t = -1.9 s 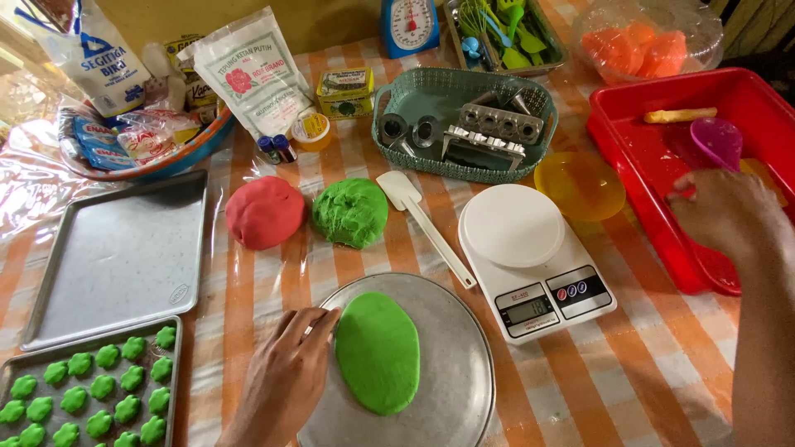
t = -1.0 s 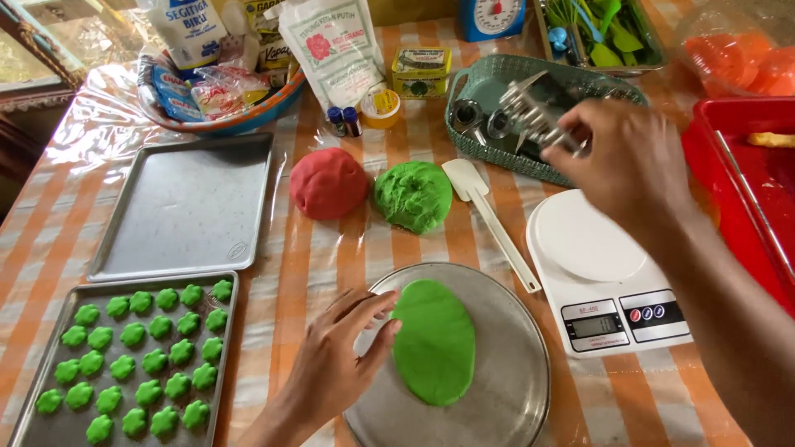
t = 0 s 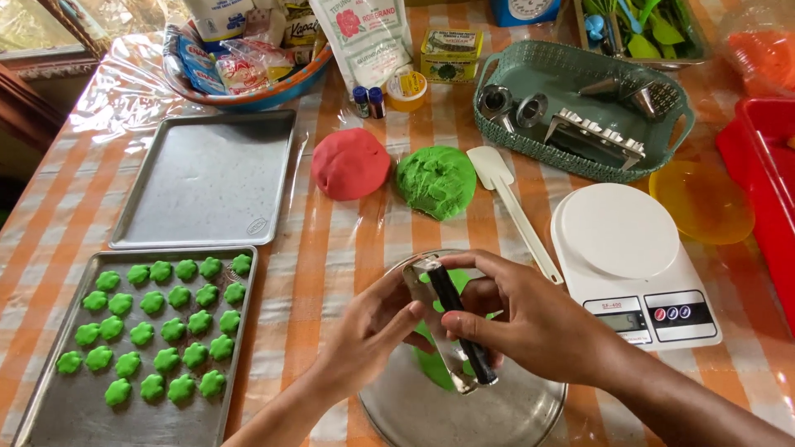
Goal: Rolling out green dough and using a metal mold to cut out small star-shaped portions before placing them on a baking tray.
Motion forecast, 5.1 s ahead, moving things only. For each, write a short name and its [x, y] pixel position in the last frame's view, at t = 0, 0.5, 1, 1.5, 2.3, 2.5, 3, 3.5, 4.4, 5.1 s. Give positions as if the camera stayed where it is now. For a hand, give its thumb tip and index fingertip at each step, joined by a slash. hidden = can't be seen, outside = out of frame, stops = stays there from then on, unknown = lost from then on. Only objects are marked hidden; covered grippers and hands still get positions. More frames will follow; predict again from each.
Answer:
left hand: [425, 303]/[443, 272] [405, 298]/[409, 264] [407, 297]/[412, 274] [408, 298]/[413, 274] [414, 313]/[452, 286] [403, 324]/[431, 272] [421, 422]/[417, 277] stops
right hand: [444, 320]/[426, 270] [446, 299]/[442, 264] [442, 303]/[439, 263] [442, 303]/[437, 265] [445, 310]/[442, 258] [436, 315]/[429, 261] [435, 301]/[450, 292] [434, 300]/[444, 272] stops

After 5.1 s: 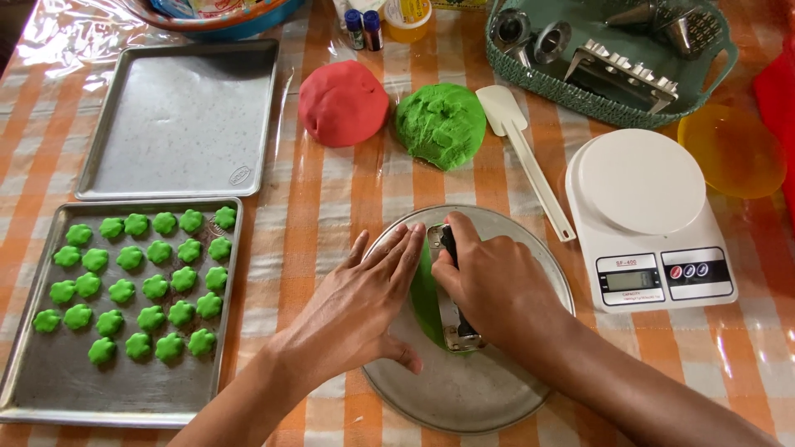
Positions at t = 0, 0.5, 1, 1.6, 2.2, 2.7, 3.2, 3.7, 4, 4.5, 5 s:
right hand: [439, 257]/[454, 222] [437, 256]/[450, 225] [438, 259]/[451, 224] [439, 258]/[453, 222] [435, 258]/[452, 223] [454, 287]/[463, 214] [435, 310]/[459, 218] [444, 285]/[460, 217] [442, 277]/[459, 219] [454, 285]/[463, 225] [472, 221]/[478, 196]

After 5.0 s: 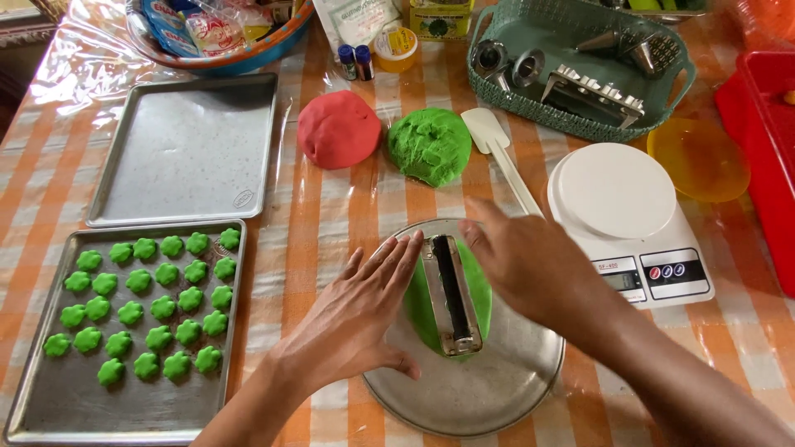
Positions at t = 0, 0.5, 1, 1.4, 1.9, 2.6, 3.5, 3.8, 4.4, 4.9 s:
small piece of green dough: [448, 299] [448, 299] [468, 299] [471, 299] [475, 297] [477, 299] [489, 307] [490, 308] [492, 310] [455, 319]
left hand: [422, 385]/[420, 240] [472, 347]/[464, 262] [478, 341]/[464, 259] [478, 343]/[462, 261] [477, 342]/[461, 260] [475, 342]/[461, 260] [474, 342]/[461, 258] [475, 342]/[461, 258] [464, 351]/[462, 285] [461, 394]/[451, 371]
right hand: [460, 231]/[466, 209] [467, 268]/[447, 242] [465, 266]/[466, 255] [480, 263]/[477, 254] [497, 274]/[470, 281] [502, 301]/[479, 307] [523, 344]/[512, 362] [521, 348]/[520, 356] [516, 341]/[516, 354] [437, 301]/[422, 267]

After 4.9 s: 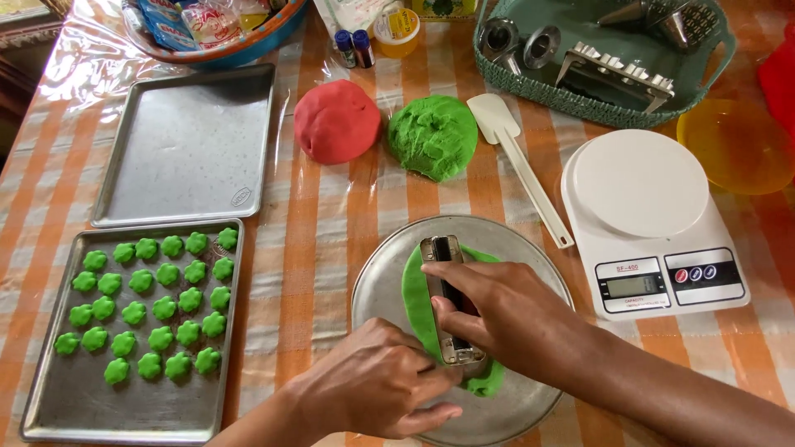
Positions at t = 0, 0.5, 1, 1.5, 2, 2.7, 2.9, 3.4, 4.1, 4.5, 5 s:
small piece of green dough: [455, 325] [450, 323] [449, 323] [440, 320] [433, 317] [424, 315] [422, 314] [427, 305] stops
left hand: [458, 407]/[449, 381] [429, 349]/[412, 336] [427, 338]/[431, 327] [395, 339]/[400, 328] [434, 342]/[418, 302] [400, 323]/[409, 298] [417, 317]/[408, 282] [379, 289]/[386, 254] [425, 281]/[414, 239] [376, 263]/[392, 223] [411, 266]/[421, 232]
right hand: [434, 307]/[420, 269] [437, 306]/[423, 271] [437, 305]/[425, 272] [432, 305]/[427, 301] [435, 305]/[432, 229] stops

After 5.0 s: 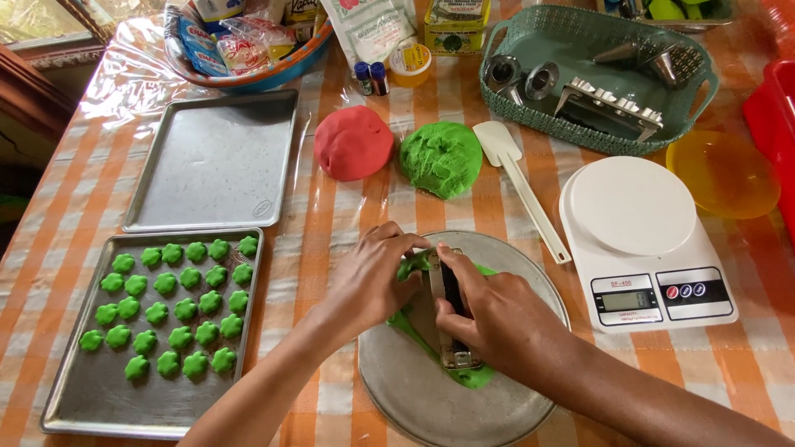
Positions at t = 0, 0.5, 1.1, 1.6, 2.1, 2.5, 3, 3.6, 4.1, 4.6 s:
small piece of green dough: [429, 310] [436, 303] [484, 309] [477, 346] [464, 366] [464, 376] [487, 392] [502, 299] [554, 243] [480, 278]
left hand: [420, 276]/[429, 245] [452, 230]/[437, 234] [438, 232]/[446, 221] [457, 340]/[458, 323] [451, 398]/[431, 333] [435, 408]/[422, 366] [459, 406]/[446, 394] [492, 333]/[497, 319] [509, 294]/[504, 255] [545, 277]/[513, 264]
right hand: [439, 308]/[438, 244] [434, 310]/[434, 238] [484, 253]/[470, 240] [508, 345]/[511, 345] [518, 354]/[501, 309] [524, 359]/[519, 332] [495, 425]/[497, 405] [505, 253]/[461, 283] [561, 170]/[530, 229] [561, 199]/[492, 278]

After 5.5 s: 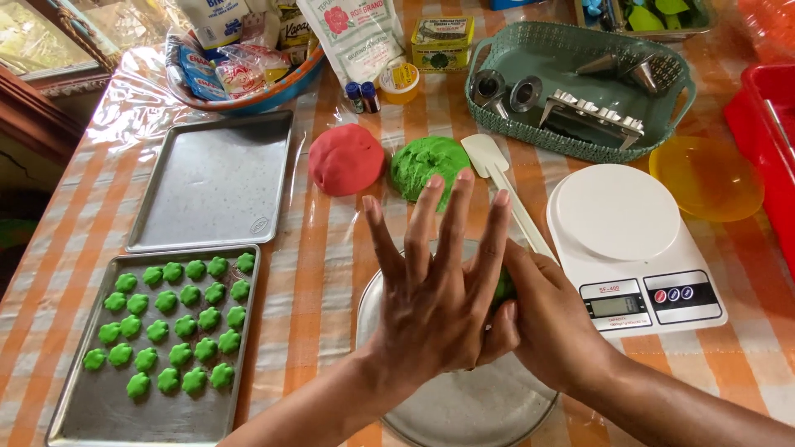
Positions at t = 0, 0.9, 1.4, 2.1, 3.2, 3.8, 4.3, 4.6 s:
small piece of green dough: [497, 288] [493, 206] [476, 217] stops
left hand: [516, 299]/[505, 199] [463, 321]/[456, 268] [385, 288]/[415, 252] [402, 288]/[412, 256] [411, 277]/[414, 262] [411, 277]/[411, 265] stops
right hand: [498, 306]/[465, 267] [478, 224]/[485, 197] [467, 242]/[459, 223] [429, 306]/[416, 247] [430, 332]/[424, 249] [430, 332]/[422, 257] stops

